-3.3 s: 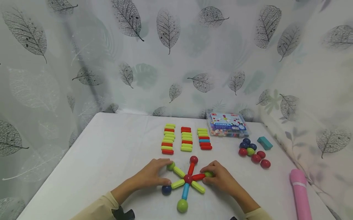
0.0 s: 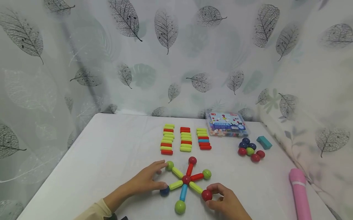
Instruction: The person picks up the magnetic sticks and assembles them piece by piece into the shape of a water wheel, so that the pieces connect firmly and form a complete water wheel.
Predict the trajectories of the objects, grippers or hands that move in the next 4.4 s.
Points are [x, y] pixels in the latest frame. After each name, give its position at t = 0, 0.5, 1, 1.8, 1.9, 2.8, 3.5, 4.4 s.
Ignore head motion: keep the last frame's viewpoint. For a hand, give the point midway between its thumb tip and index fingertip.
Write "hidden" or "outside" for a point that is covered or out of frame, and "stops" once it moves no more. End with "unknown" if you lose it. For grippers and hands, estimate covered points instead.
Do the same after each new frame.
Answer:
red magnetic stick: [205, 148] [205, 148] [205, 148] [205, 148] [205, 148] [201, 164] [198, 168] [207, 184]
right hand: [207, 196] [204, 200] [209, 192] [211, 150] [210, 150] [205, 168] [201, 172] [215, 155]

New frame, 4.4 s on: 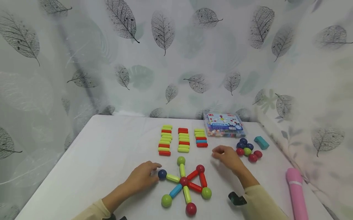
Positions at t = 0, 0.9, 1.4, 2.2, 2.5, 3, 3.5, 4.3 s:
red magnetic stick: [202, 145] [192, 158] [189, 164] [194, 166] [201, 178] stops
yellow magnetic stick: [183, 150] [183, 150] [183, 150] [183, 150] [183, 150] [183, 150] [183, 150] [185, 162]
left hand: [162, 175] [168, 185] [168, 185] [167, 185] [162, 180] [162, 178] [161, 182] [173, 189]
right hand: [212, 156] [197, 160] [194, 168] [203, 172] [208, 182] [201, 158] [188, 153] [192, 166]

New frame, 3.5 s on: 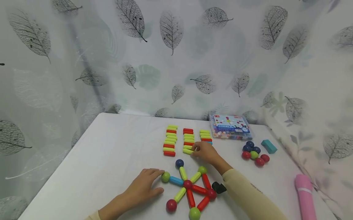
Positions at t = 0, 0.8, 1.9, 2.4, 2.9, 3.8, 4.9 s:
red magnetic ball: [172, 206] [172, 206] [172, 206] [169, 198] [167, 180] [188, 165] [188, 165]
yellow magnetic stick: [188, 152] [191, 165] [204, 209] stops
yellow magnetic stick: [188, 147] [188, 147] [188, 147] [188, 147] [188, 147] [190, 151] [193, 167]
left hand: [166, 183] [177, 190] [175, 191] [172, 202] [169, 180] [176, 194] [177, 195]
right hand: [193, 154] [197, 167] [210, 175] [209, 176] unknown

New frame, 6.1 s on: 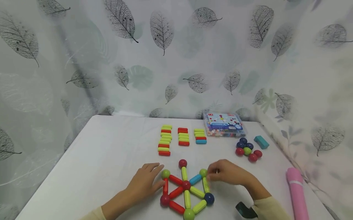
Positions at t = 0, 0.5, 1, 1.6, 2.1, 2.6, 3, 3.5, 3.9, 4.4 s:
red magnetic stick: [184, 144] [184, 144] [184, 144] [191, 157] [192, 166] [194, 170] [196, 171] [204, 185] stops
left hand: [166, 177] [169, 191] [169, 191] unknown
right hand: [207, 177] [189, 146] [188, 146] [194, 160] [196, 168] [198, 174] [204, 176] unknown

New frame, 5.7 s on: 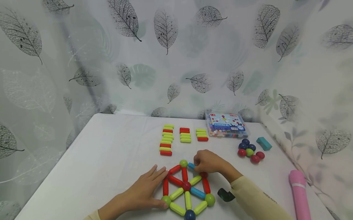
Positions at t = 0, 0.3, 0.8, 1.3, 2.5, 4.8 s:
red magnetic stick: [166, 153] [166, 153] [166, 153] [166, 153] [166, 153] [187, 180]
right hand: [197, 170] [197, 171] [197, 173] [197, 169] [202, 184] unknown

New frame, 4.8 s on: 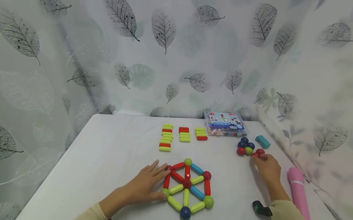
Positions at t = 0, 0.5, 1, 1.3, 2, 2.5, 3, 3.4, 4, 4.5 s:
red magnetic stick: [202, 138] [202, 138] [202, 138] [201, 138] [193, 146] [189, 156] [185, 153] stops
yellow magnetic stick: [185, 140] [185, 140] [185, 140] [185, 140] [185, 140] [185, 140] [185, 140] [184, 140] [192, 137] [192, 149]

